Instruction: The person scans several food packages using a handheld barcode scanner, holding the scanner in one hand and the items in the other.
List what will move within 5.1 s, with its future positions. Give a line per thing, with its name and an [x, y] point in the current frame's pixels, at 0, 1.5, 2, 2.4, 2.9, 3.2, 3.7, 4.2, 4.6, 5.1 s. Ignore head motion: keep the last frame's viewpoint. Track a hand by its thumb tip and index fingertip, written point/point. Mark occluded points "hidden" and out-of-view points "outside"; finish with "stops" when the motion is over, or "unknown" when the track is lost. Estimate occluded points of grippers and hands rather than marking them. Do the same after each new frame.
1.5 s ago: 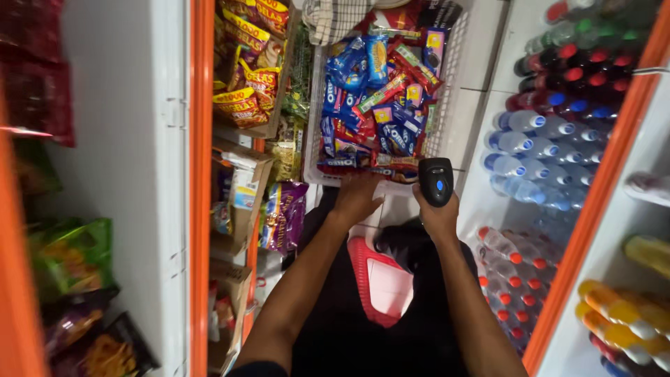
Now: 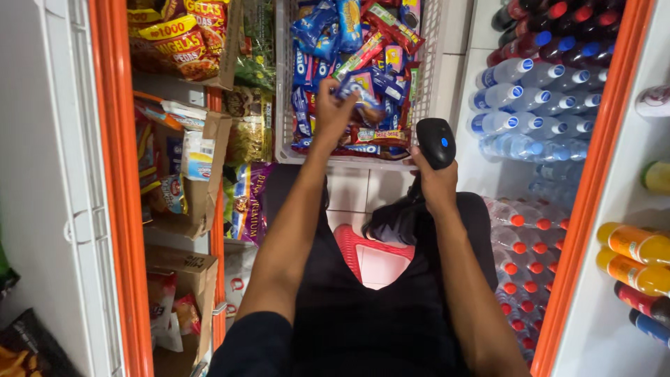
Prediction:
black handheld barcode scanner: [435, 142] [461, 226] [423, 281] [431, 262] [423, 252] [413, 243] [421, 231] [439, 235] [443, 245] [445, 242]
bunch of blue Oreo packets: [361, 94] [385, 227] [369, 256] [369, 264] [359, 259] [352, 260] [366, 261] [354, 241] [355, 248] [359, 247]
left hand: [358, 96]/[343, 88] [368, 201]/[367, 182] [345, 220]/[348, 190] [374, 242]/[376, 211] [363, 238]/[365, 208] [343, 233]/[371, 212] [346, 236]/[363, 210] [358, 232]/[351, 213] [366, 242]/[349, 215] [372, 239]/[364, 221]
right hand: [413, 150]/[413, 147] [410, 233]/[433, 216] [381, 279]/[401, 262] [392, 271]/[402, 250] [385, 262]/[394, 244] [378, 263]/[388, 236] [382, 249]/[396, 229] [402, 250]/[409, 232] [396, 252]/[409, 241] [402, 247]/[420, 237]

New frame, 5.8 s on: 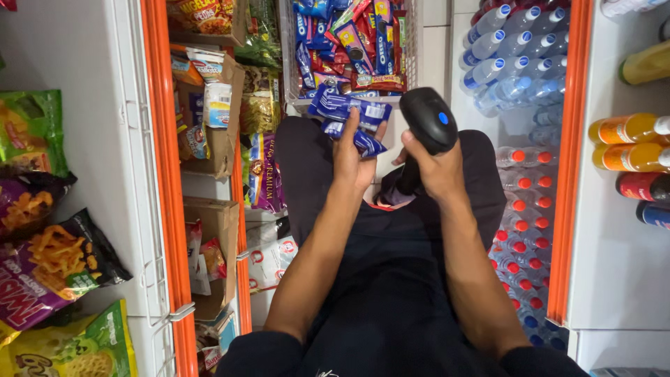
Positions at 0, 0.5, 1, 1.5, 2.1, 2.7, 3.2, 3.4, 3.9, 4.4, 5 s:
black handheld barcode scanner: [428, 120] [400, 134] [432, 113] [429, 119] [410, 140] [460, 111] [447, 120] [420, 142] [415, 141] [467, 126] [561, 188]
bunch of blue Oreo packets: [350, 115] [340, 106] [366, 117] [373, 129] [382, 188] [379, 127] [355, 111] [352, 109] [355, 112] [397, 133] [488, 154]
left hand: [354, 113]/[355, 104] [346, 104]/[347, 93] [378, 126]/[376, 113] [365, 135]/[381, 115] [394, 174]/[408, 175] [378, 134]/[382, 123] [360, 119]/[359, 107] [356, 115]/[355, 104] [361, 122]/[358, 109] [386, 146]/[393, 125] [480, 155]/[486, 145]
right hand: [406, 136]/[409, 128] [379, 149]/[379, 148] [393, 135]/[404, 118] [398, 139]/[410, 125] [402, 165]/[398, 132] [419, 125]/[432, 116] [415, 134]/[422, 129] [396, 164]/[404, 152] [393, 163]/[400, 151] [428, 146]/[448, 117] [510, 185]/[545, 170]

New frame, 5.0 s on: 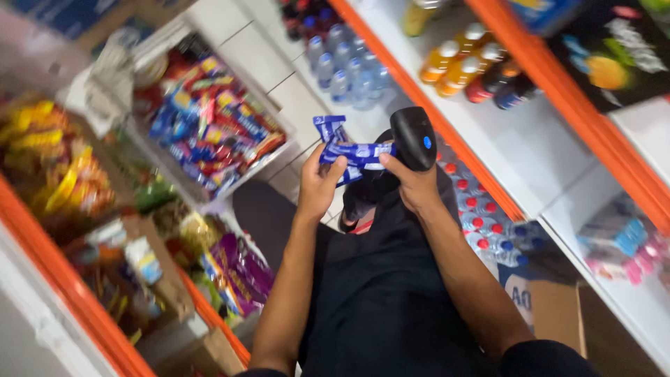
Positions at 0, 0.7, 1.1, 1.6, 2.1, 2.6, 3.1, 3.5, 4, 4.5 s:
black handheld barcode scanner: [414, 138] [474, 133] [517, 72] [528, 22] [523, 24] [314, 97] [254, 164] [238, 172] [252, 181] [259, 189]
bunch of blue Oreo packets: [351, 152] [394, 129] [421, 42] outside [429, 10] hidden hidden hidden [219, 203] [217, 184]
blue Oreo display box: hidden outside outside outside outside [317, 99] [250, 157] [238, 171] [239, 162] [242, 161]
left hand: [344, 157]/[345, 147] [379, 123]/[384, 127] [390, 13]/[403, 11] outside [369, 86]/[362, 67] [310, 176]/[299, 161] [250, 216]/[237, 208] [228, 223]/[216, 217] [222, 193]/[205, 187] [226, 184]/[201, 179]
right hand: [382, 160]/[395, 134] [434, 151]/[447, 132] [469, 81]/[491, 58] [473, 31]/[493, 10] [462, 35]/[490, 11] [312, 109]/[311, 83] [260, 179]/[248, 159] [241, 191]/[232, 171] [260, 187]/[243, 177] [266, 192]/[252, 184]

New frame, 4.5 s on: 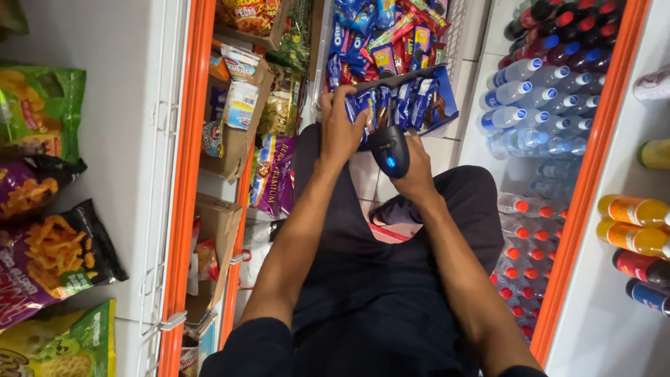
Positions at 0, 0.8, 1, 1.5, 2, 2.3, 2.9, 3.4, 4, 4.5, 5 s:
black handheld barcode scanner: [389, 151] [389, 154] [392, 152] [392, 156] [392, 160] [394, 161] [435, 143] [434, 142] [437, 142] [475, 135] [506, 172]
bunch of blue Oreo packets: [358, 108] [365, 116] [366, 112] [366, 122] [371, 125] [378, 117] [390, 115] hidden hidden hidden hidden
blue Oreo display box: [393, 108] [393, 110] [391, 105] [391, 109] [391, 110] [393, 109] [396, 110] [393, 115] [394, 121] [411, 130] [448, 138]
left hand: [365, 115]/[352, 90] [355, 124]/[356, 108] [363, 119]/[356, 107] [366, 130]/[363, 115] [373, 155]/[364, 112] [390, 137]/[366, 100] [385, 129]/[379, 105] [418, 124]/[419, 91] [366, 112]/[369, 98] [380, 143]/[380, 119] [412, 170]/[416, 127]
right hand: [389, 158]/[390, 142] [389, 160]/[392, 146] [391, 160]/[393, 141] [392, 162]/[393, 145] [389, 164]/[391, 147] [394, 166]/[396, 151] [425, 147]/[436, 127] [425, 148]/[435, 133] [425, 146]/[444, 131] [449, 142]/[466, 136] [475, 173]/[495, 160]

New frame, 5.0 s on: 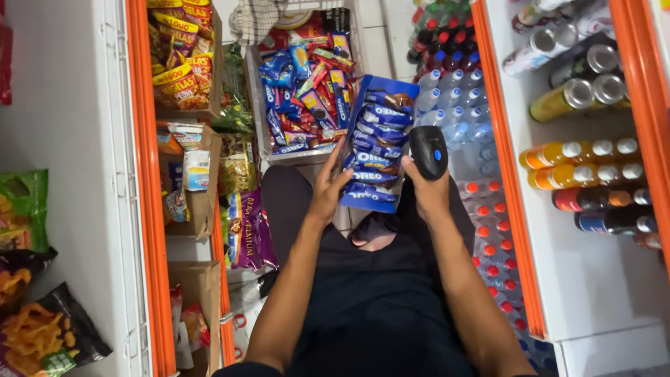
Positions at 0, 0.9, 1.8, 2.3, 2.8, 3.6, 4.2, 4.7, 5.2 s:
black handheld barcode scanner: [428, 152] [419, 130] [385, 116] [373, 115] [391, 122] [380, 127] [385, 124] [338, 169] [358, 153]
blue Oreo display box: [379, 143] [381, 125] [365, 114] [362, 110] stops
blue Oreo packet: [276, 128] [276, 128] [280, 113] [318, 107] [347, 139] [341, 151] [339, 150] [316, 139] [318, 142]
left hand: [352, 172]/[344, 138] [360, 154]/[345, 131] [292, 130]/[290, 116] [321, 129]/[315, 106] [345, 152]/[338, 133] [338, 162]/[340, 154] [315, 155]/[329, 143] [295, 153]/[304, 141] [296, 154]/[305, 141]
right hand: [404, 160]/[417, 147] [393, 144]/[406, 127] [367, 124]/[385, 105] [367, 123]/[375, 101] [369, 132]/[375, 125] [359, 143]/[363, 130] [362, 138]/[370, 130] [334, 185]/[337, 165] [348, 171]/[358, 167]

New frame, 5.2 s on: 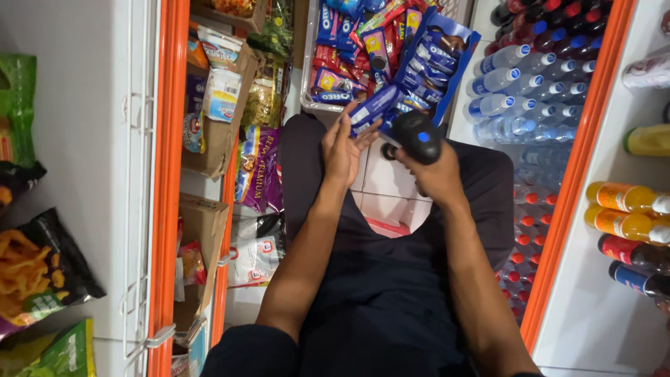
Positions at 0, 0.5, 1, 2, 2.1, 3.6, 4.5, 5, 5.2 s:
black handheld barcode scanner: [417, 137] [463, 101] [479, 108] [524, 111] [527, 110] [436, 99] [472, 112] [453, 129] [465, 128]
blue Oreo display box: [430, 73] [430, 73] [430, 73] [477, 70] [478, 70] [444, 61] [441, 78] stops
blue Oreo packet: [375, 110] [428, 89] [441, 90] [476, 92] [477, 91] hidden hidden hidden hidden
pair of blue Oreo packets: [333, 96] [333, 96] [333, 96] [333, 96] [333, 96] [374, 75] [417, 148] [399, 128] [397, 130]
left hand: [344, 116]/[356, 101] [412, 100]/[420, 85] [419, 101]/[437, 90] [444, 118]/[458, 80] [451, 119]/[462, 82] [372, 78]/[364, 71] [415, 143]/[414, 125] [402, 143]/[399, 114] [403, 136]/[400, 128]
right hand: [399, 155]/[411, 152] [429, 109]/[458, 101] [450, 117]/[465, 110] [489, 115]/[511, 102] [492, 116]/[512, 100] [433, 113]/[450, 90] [431, 128]/[443, 121] [419, 146]/[431, 128] [424, 142]/[437, 123]

